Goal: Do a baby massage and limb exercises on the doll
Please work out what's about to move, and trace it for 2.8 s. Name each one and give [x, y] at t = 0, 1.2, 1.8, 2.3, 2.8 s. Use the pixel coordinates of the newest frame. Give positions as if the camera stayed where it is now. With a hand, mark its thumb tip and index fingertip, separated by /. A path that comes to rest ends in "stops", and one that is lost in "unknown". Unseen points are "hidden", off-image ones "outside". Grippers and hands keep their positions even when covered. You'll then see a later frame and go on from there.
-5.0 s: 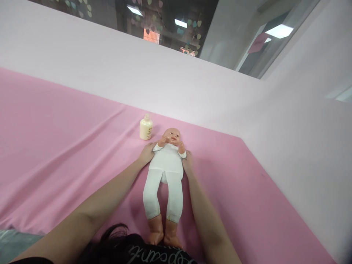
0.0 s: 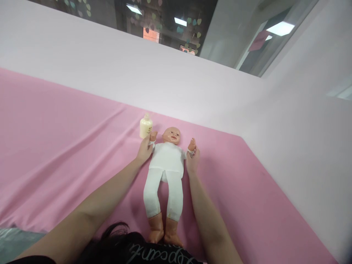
right hand: [188, 151]/[193, 144] [184, 155]/[180, 147] [188, 151]/[192, 143] [192, 152]/[201, 145] unknown

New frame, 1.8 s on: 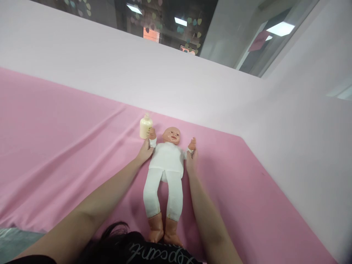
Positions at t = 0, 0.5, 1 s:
left hand: [152, 147]/[154, 137] [147, 139]/[142, 133] [153, 147]/[158, 137]
right hand: [188, 151]/[192, 143] [192, 152]/[201, 145] unknown

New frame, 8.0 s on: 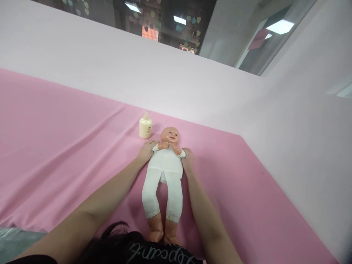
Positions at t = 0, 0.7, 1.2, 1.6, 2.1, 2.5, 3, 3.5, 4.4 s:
left hand: [152, 149]/[160, 142] [152, 144]/[150, 137] [149, 138]/[143, 133] [153, 141]/[151, 130] [154, 148]/[163, 141] [154, 143]/[151, 132] [155, 143]/[148, 130] [154, 145]/[153, 132] [154, 145]/[154, 132]

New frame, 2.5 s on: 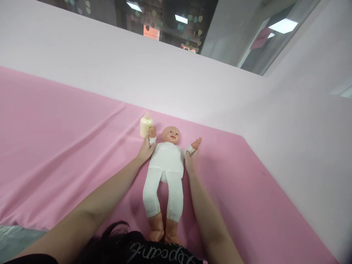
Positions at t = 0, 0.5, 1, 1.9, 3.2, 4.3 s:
right hand: [187, 151]/[196, 142] [189, 148]/[198, 140] [185, 151]/[188, 141] [185, 152]/[184, 142] stops

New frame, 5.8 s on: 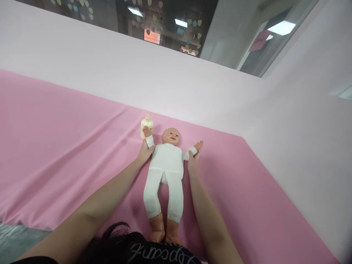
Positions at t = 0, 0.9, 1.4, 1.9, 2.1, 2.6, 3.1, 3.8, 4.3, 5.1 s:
left hand: [154, 145]/[151, 140] [158, 147]/[156, 139] [154, 145]/[151, 139] [154, 151]/[162, 144] [155, 150]/[162, 142] [153, 146]/[151, 139] [153, 146]/[153, 138] [154, 149]/[159, 140] [150, 144]/[147, 139] [154, 152]/[162, 143]
right hand: [190, 150]/[197, 144] [185, 152]/[186, 144] [188, 151]/[192, 145] [185, 156]/[180, 147] [185, 156]/[180, 147] unknown

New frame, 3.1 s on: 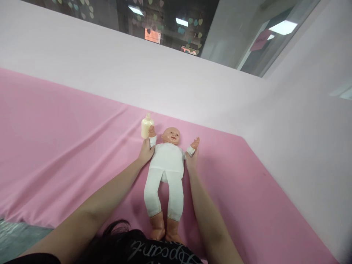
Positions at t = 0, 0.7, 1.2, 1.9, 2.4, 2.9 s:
left hand: [153, 146]/[154, 138] [154, 148]/[160, 140] [150, 144]/[147, 139] [154, 151]/[162, 143] [153, 146]/[153, 140] [152, 141]/[148, 136]
right hand: [186, 151]/[194, 142] [185, 153]/[184, 145] [193, 154]/[207, 146] [186, 155]/[182, 147] unknown

